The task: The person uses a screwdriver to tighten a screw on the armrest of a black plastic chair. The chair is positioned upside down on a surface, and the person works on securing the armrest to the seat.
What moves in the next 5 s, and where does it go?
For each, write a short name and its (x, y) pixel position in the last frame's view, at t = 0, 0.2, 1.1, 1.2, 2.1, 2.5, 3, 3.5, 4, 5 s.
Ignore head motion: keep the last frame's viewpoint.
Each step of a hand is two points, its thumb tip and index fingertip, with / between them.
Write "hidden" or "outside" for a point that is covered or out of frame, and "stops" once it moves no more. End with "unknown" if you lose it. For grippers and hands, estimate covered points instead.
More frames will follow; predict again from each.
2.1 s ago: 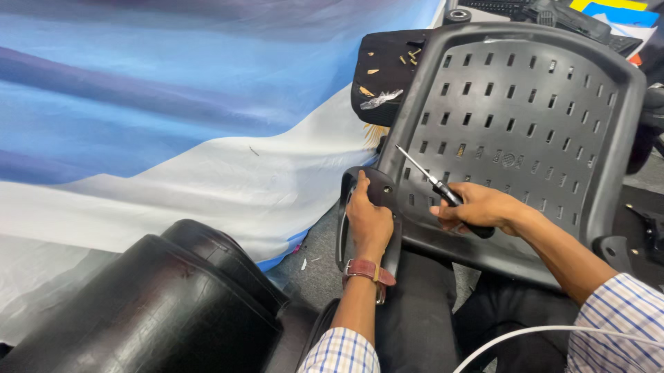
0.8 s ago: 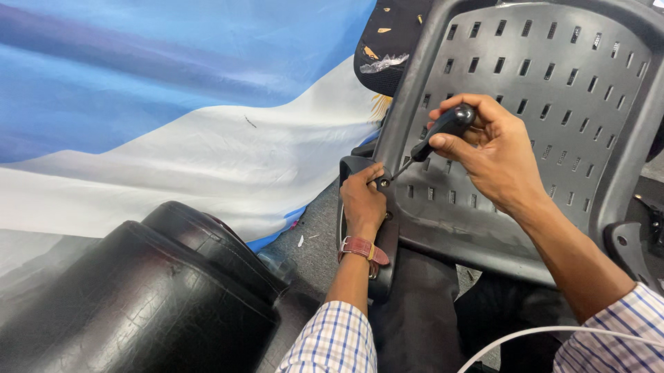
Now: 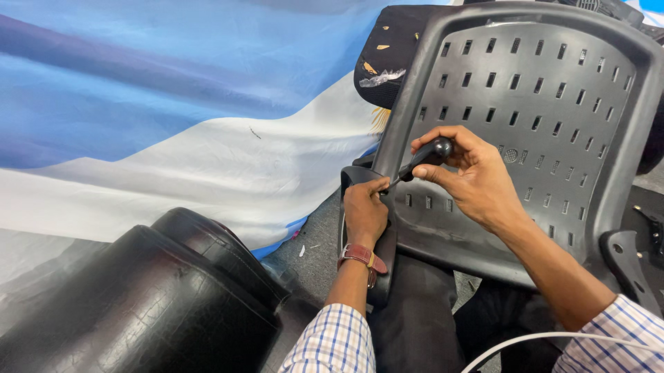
black-handled screwdriver: (417, 164) (415, 165) (413, 157) (412, 161) (406, 158) (406, 163) (404, 165) (405, 159) (403, 162) (397, 168)
left hand: (375, 191)/(387, 175) (376, 192)/(390, 179) (389, 191)/(391, 177) (396, 187)/(392, 177) (376, 185)/(386, 164) (395, 189)/(392, 180) (396, 180)/(392, 173) (388, 182)/(389, 174) stops
right hand: (416, 173)/(420, 142) (413, 176)/(417, 146) (397, 170)/(420, 133) (398, 165)/(425, 139) (388, 157)/(418, 147) (390, 170)/(413, 153) (381, 155)/(418, 143) (390, 162)/(408, 133) (407, 165)/(411, 148) (402, 179)/(389, 154)

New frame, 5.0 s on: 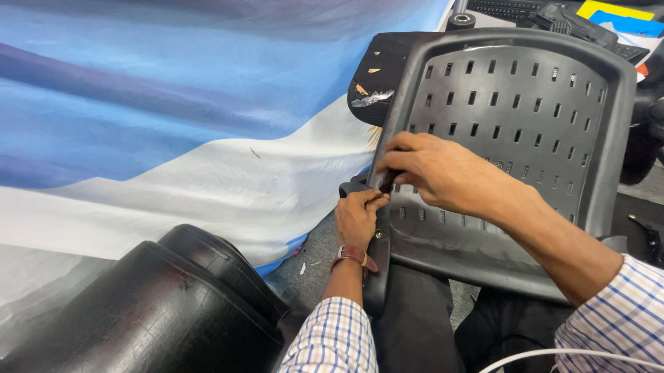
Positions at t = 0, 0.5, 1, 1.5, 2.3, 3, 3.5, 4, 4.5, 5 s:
black-handled screwdriver: (387, 178) (378, 161) (393, 166) (386, 170) (391, 167) (383, 171) (389, 171) stops
right hand: (391, 189)/(379, 166) (382, 154)/(413, 157) (384, 153)/(401, 142) (380, 157)/(372, 126) (376, 151)/(402, 147) (374, 159)/(401, 156) (377, 158)/(393, 134) (380, 176)/(381, 158) (381, 155)/(396, 143) (380, 145)/(401, 142)

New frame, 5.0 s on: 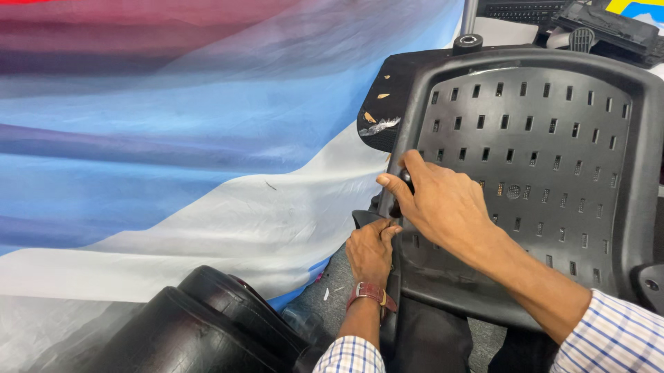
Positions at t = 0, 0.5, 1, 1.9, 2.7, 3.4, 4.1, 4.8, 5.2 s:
black-handled screwdriver: (399, 200) (396, 201) (398, 200) (404, 211) (401, 211) (392, 204) (383, 204) (386, 209) (389, 204)
right hand: (386, 180)/(411, 173) (388, 201)/(393, 171) (406, 202)/(392, 188) (386, 182)/(417, 170) (380, 186)/(415, 171) (374, 220)/(373, 175) (404, 213)/(396, 173) (394, 208)/(375, 198) (383, 192)/(386, 174)

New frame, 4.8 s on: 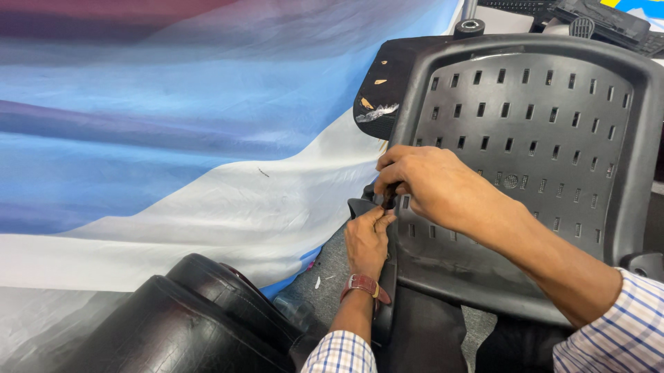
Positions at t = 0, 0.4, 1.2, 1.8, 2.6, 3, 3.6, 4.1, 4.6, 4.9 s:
black-handled screwdriver: (389, 195) (392, 189) (393, 186) (394, 196) (394, 204) (396, 201) (402, 205) (395, 192) (404, 190) (405, 179)
left hand: (391, 214)/(387, 207) (395, 213)/(388, 207) (392, 210)/(394, 199) (395, 219)/(391, 206) (410, 216)/(396, 183) (397, 211)/(395, 196) (414, 219)/(410, 197) (406, 209)/(380, 200) (405, 211)/(401, 192) (408, 211)/(392, 190)
right hand: (397, 194)/(378, 184) (387, 178)/(389, 160) (411, 182)/(380, 172) (392, 197)/(378, 177) (395, 212)/(389, 189) (400, 211)/(382, 181) (417, 221)/(387, 190) (386, 190)/(409, 174) (395, 195)/(369, 165) (408, 169)/(400, 151)

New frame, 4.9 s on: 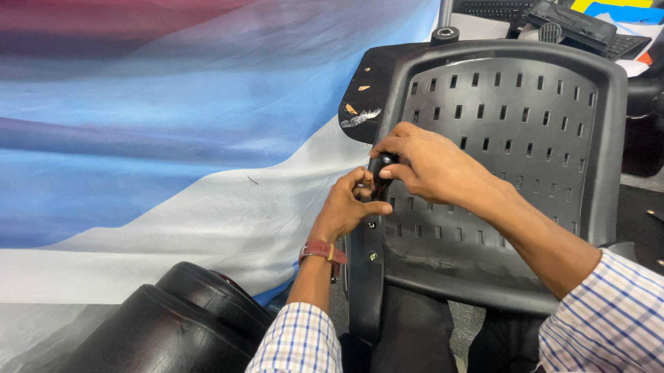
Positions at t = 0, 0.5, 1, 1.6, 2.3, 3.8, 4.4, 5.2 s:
black-handled screwdriver: (382, 181) (379, 192) (383, 194) (385, 200) (379, 201) (375, 202) stops
left hand: (389, 212)/(374, 193) (381, 212)/(370, 205) (380, 220)/(378, 212) (381, 217)/(376, 208) (382, 218)/(374, 212) (384, 218)/(374, 217) (383, 219)/(372, 219) (381, 215)/(374, 210)
right hand: (383, 171)/(376, 155) (380, 208)/(379, 168) (380, 206)/(355, 183) (398, 193)/(384, 193) (375, 196)/(370, 166) (387, 208)/(376, 199) (375, 203)/(367, 175) (374, 197)/(363, 188)

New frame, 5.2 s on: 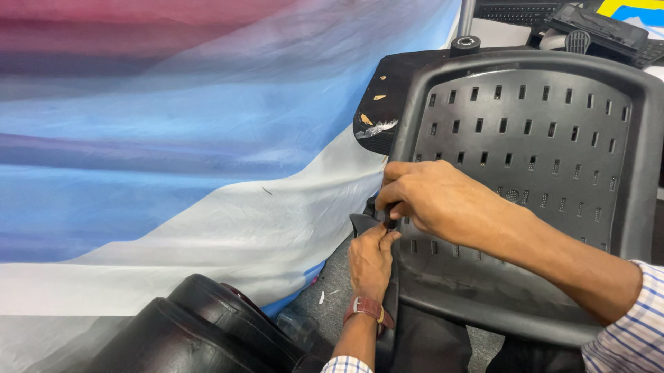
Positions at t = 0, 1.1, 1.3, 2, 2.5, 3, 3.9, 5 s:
black-handled screwdriver: (391, 217) (397, 213) (409, 220) (401, 215) (400, 220) (402, 217) (395, 207) (398, 212)
right hand: (392, 215)/(380, 205) (384, 244)/(377, 189) (390, 215)/(434, 196) (393, 213)/(413, 185) (407, 232)/(385, 220) (406, 228)/(404, 218) (394, 229)/(401, 181) (379, 205)/(404, 194)

